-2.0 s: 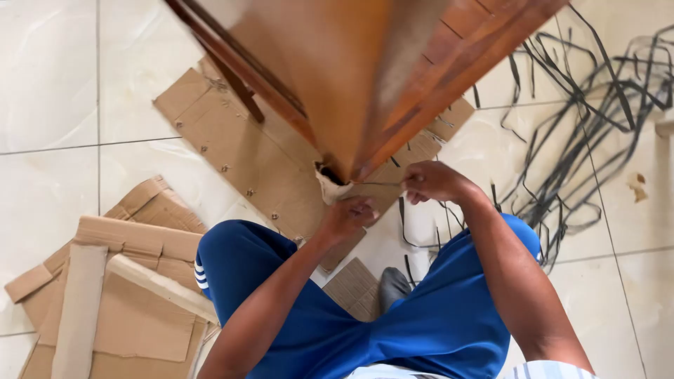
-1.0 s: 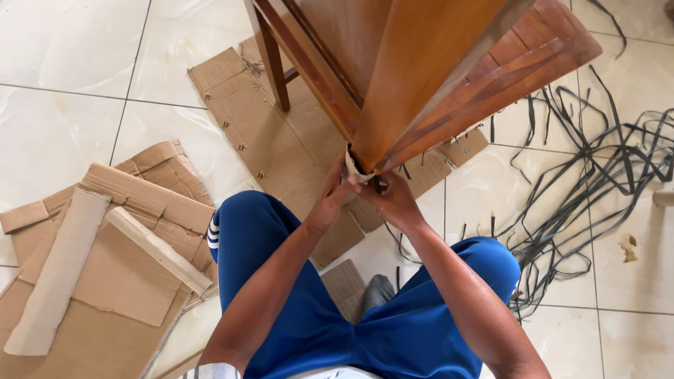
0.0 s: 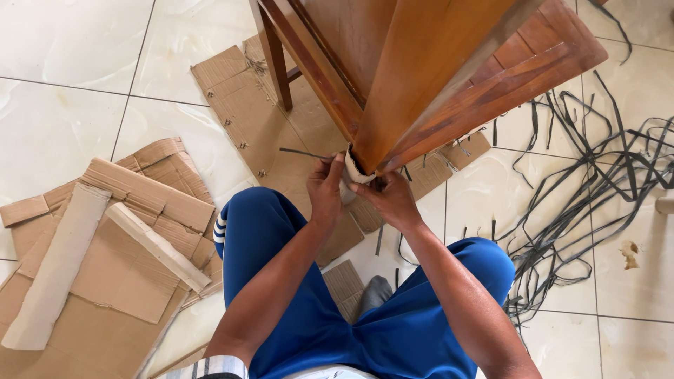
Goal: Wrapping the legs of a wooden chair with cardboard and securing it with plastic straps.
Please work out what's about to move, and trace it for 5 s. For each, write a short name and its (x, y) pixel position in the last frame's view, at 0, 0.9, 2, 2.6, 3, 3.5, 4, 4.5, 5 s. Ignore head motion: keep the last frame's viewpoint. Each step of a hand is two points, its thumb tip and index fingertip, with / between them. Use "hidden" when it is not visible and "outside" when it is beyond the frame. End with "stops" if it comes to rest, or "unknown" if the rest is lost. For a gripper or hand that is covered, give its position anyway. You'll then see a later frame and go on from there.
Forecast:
black plastic strap: (335, 160) (357, 176) (370, 182) (373, 181) (367, 184) (368, 187) (364, 189) (365, 182) (369, 183)
left hand: (341, 158)/(342, 157) (355, 175)/(350, 176) (376, 179)/(368, 185) (377, 169)/(367, 190) (375, 178)/(367, 186) (367, 194)/(365, 189) (368, 201)/(367, 197) (368, 201)/(369, 200) (365, 208)/(367, 196)
right hand: (353, 186)/(364, 175) (388, 181)/(380, 184) (390, 196)/(383, 192) (395, 193)/(387, 183) (383, 201)/(374, 193) (372, 208)/(368, 204) (370, 214)/(367, 218) (372, 190)/(370, 192) (374, 191)/(373, 195)

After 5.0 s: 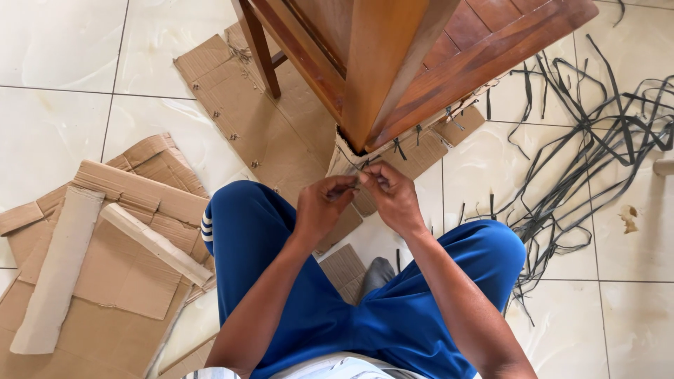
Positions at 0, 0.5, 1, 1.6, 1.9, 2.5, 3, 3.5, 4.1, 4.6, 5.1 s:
left hand: (352, 195)/(354, 183) (348, 190)/(350, 188) (352, 190)/(352, 188) (347, 174)/(348, 176) (349, 178)/(349, 181) (348, 188)/(349, 183) (338, 182)/(339, 182) (330, 171)/(332, 173) (332, 181)/(345, 179) (331, 181)/(337, 181) (334, 180)/(344, 177)
right hand: (359, 176)/(359, 181) (360, 181)/(350, 175) (362, 185)/(359, 184) (362, 185)/(359, 189) (362, 184)/(362, 181) (365, 189)/(356, 187) (374, 181)/(369, 179) (383, 171)/(379, 168) (374, 182)/(364, 180) (378, 176)/(366, 183) (380, 189)/(368, 184)

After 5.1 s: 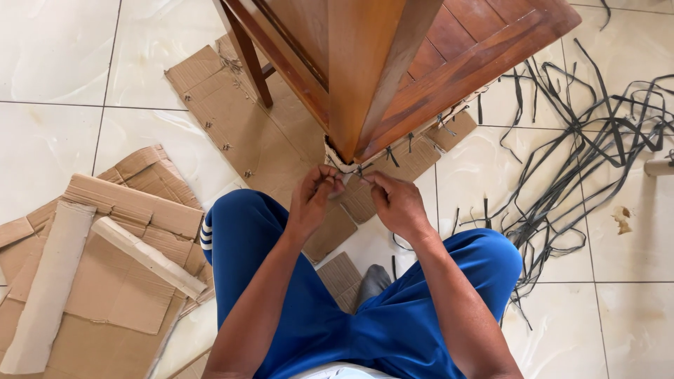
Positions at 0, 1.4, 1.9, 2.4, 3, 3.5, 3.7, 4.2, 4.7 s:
left hand: (330, 180)/(340, 177) (345, 175)/(339, 172) (345, 177)/(339, 172) (344, 176)/(343, 171) (348, 174)/(349, 168) (341, 176)/(345, 174) (340, 177)/(344, 176) (337, 177)/(341, 174) (342, 182)/(338, 180)
right hand: (376, 188)/(364, 183) (360, 184)/(352, 179) (360, 184)/(350, 184) (358, 186)/(353, 191) (363, 183)/(351, 186) (358, 177)/(360, 172) (359, 178)/(355, 178) (356, 182)/(346, 178) (353, 182)/(348, 180)

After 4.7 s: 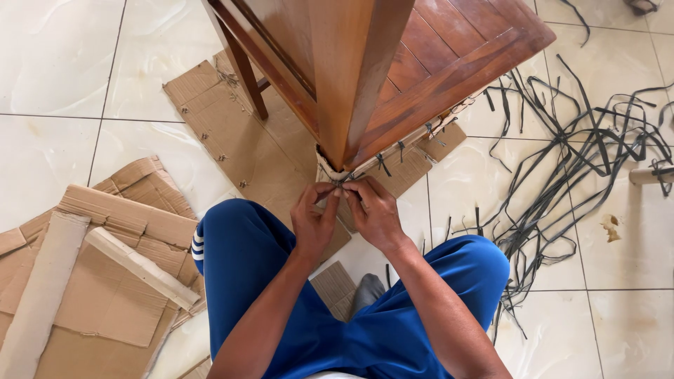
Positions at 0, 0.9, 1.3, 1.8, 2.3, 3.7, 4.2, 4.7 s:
left hand: (337, 191)/(334, 188) (337, 192)/(338, 188) (329, 189)/(333, 185) (324, 185)/(327, 183) (355, 207)/(351, 208) (376, 256)/(374, 255) stops
right hand: (347, 190)/(342, 188) (350, 191)/(345, 190) (361, 190)/(362, 191) (364, 191)/(369, 195) (371, 192)/(373, 202) (396, 269)/(394, 260) (398, 270)/(399, 267) (404, 270)/(403, 270)

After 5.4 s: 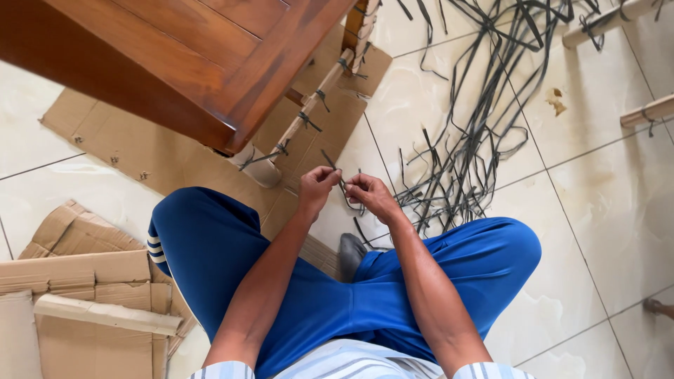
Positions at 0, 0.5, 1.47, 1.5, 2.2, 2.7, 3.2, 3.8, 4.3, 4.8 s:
black plastic strap: (341, 181) (302, 161) (280, 178) (281, 176) (258, 191) (249, 163) (250, 166) (251, 172) (248, 177) (252, 172)
left hand: (339, 173)/(338, 174) (280, 174)/(282, 180) (212, 147)/(221, 136) (213, 147)/(222, 137) (233, 169)/(228, 164) (234, 163)/(232, 164) (226, 167)/(230, 171) (254, 175)/(253, 174) (255, 176)/(254, 179) (268, 181)/(265, 181)
right hand: (346, 187)/(347, 186) (330, 152)/(332, 161) (259, 141)/(258, 141) (260, 141)/(259, 141) (257, 140)/(253, 146) (268, 143)/(270, 148) (265, 148)/(267, 154) (262, 171)/(261, 175) (253, 203)/(250, 205) (248, 179)/(255, 175)

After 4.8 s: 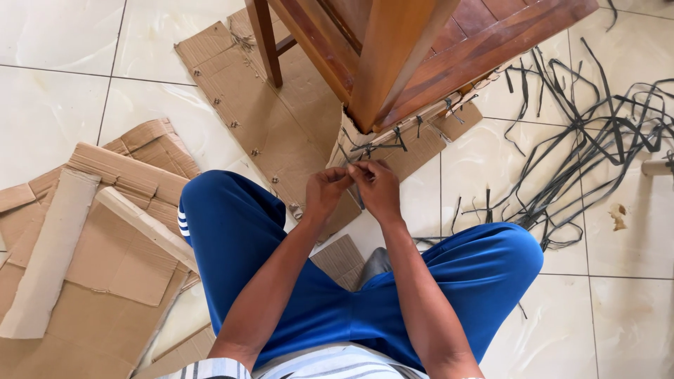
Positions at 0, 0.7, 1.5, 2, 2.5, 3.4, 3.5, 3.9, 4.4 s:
left hand: (356, 177)/(352, 176) (342, 168)/(339, 171) (339, 157)/(341, 161) (337, 177)/(339, 173) (324, 162)/(321, 168) (325, 156)/(319, 160) (324, 164)/(323, 165) (337, 180)/(339, 179) (340, 160)/(339, 168)

